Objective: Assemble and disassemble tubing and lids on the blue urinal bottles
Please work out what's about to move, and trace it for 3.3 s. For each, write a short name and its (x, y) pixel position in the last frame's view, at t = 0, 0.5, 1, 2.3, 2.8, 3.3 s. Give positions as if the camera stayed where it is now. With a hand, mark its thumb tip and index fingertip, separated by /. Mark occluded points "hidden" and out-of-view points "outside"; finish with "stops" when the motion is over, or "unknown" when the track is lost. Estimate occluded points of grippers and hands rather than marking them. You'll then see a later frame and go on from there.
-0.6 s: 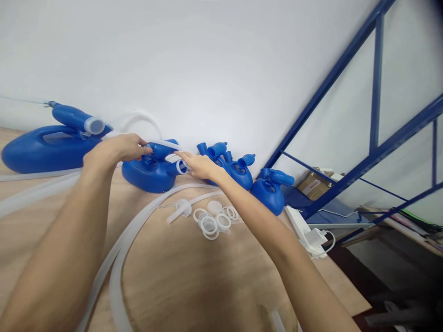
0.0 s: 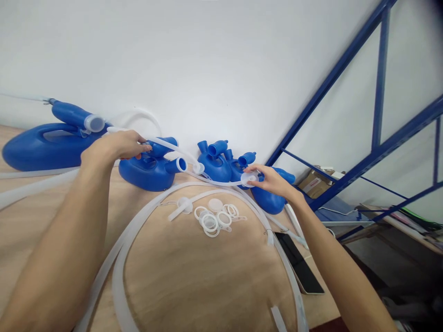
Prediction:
large white plastic ring: (181, 164) (181, 164) (181, 164) (205, 205) (216, 235) (216, 235)
right hand: (247, 180)/(242, 172) (265, 201)/(253, 196) (190, 168)/(190, 169) (200, 210)/(201, 209) (215, 211)/(219, 223) (235, 232)/(235, 224)

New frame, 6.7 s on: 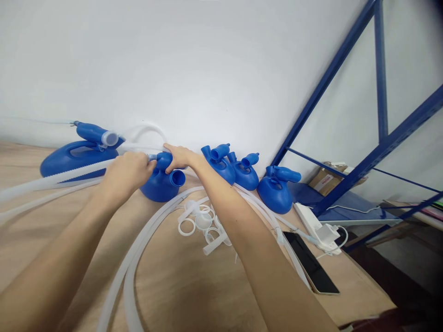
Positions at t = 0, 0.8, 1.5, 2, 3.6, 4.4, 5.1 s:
translucent tube with small lid: (69, 174) (66, 178) (65, 180) (47, 227) stops
small translucent cap: hidden hidden hidden hidden hidden (191, 164) (189, 180)
left hand: (157, 160)/(150, 166) (162, 163)/(148, 166) (161, 164)/(145, 161) (165, 164)/(158, 156) (173, 166)/(163, 158) (171, 166)/(161, 159) (170, 164)/(163, 155)
right hand: (168, 173)/(161, 145) (161, 176)/(162, 151) (161, 175)/(164, 150) (181, 169)/(181, 145) unknown

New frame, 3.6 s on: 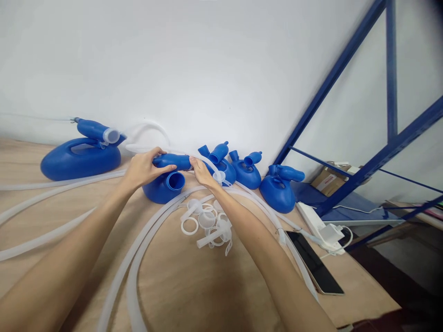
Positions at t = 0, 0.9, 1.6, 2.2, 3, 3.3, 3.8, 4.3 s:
small translucent cap: hidden (193, 162) (192, 178) (205, 184) (205, 184) (205, 184) (205, 184) hidden
small white plastic ring: hidden (189, 162) (189, 162) (189, 163) (189, 163) (191, 166) (199, 168) (217, 202)

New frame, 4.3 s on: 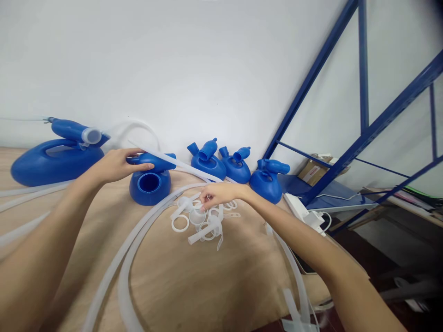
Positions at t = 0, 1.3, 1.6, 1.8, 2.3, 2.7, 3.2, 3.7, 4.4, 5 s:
translucent tube with large spouted lid: (186, 169) (197, 175) (198, 173) (206, 166) (217, 169) (222, 168) (216, 178) stops
translucent tube with small lid: (21, 232) (21, 232) hidden hidden hidden hidden (166, 163) (170, 165) (174, 116) hidden
small white plastic ring: (206, 198) (215, 214) stops
right hand: (199, 210)/(206, 207) (221, 202)/(223, 199) (227, 197)/(222, 195) (240, 184)/(232, 180) (268, 192)/(262, 184) (274, 199)/(271, 193) (253, 208)/(244, 200) (205, 194)/(206, 166) (197, 139)/(197, 134) (261, 116)/(254, 112)

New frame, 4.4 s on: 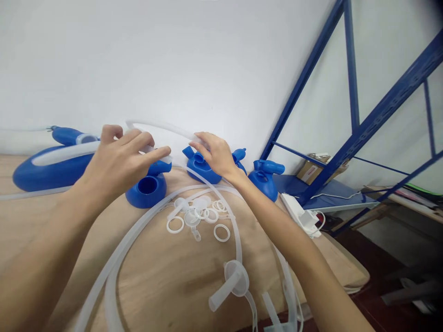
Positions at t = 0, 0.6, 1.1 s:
translucent tube with small lid: (156, 125) (228, 73) (223, 70)
left hand: (150, 150)/(163, 153) (194, 80)/(195, 62) (223, 74)/(228, 88)
right hand: (188, 143)/(189, 138) (245, 120)/(240, 116) (241, 188)/(237, 178)

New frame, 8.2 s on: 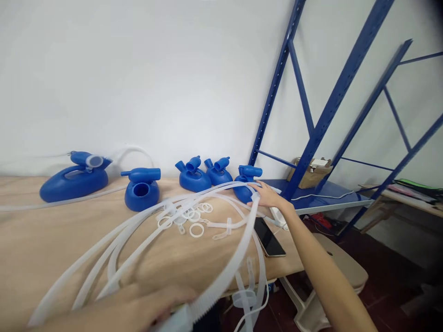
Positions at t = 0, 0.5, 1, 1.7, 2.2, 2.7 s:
translucent tube with small lid: (201, 193) (194, 197) (195, 186) (184, 194) (178, 192) (169, 197)
right hand: (250, 204)/(248, 182) (253, 204)/(248, 190) (254, 182)/(252, 178) (236, 198)/(234, 194) (203, 192)/(200, 187) (172, 196)/(175, 185)

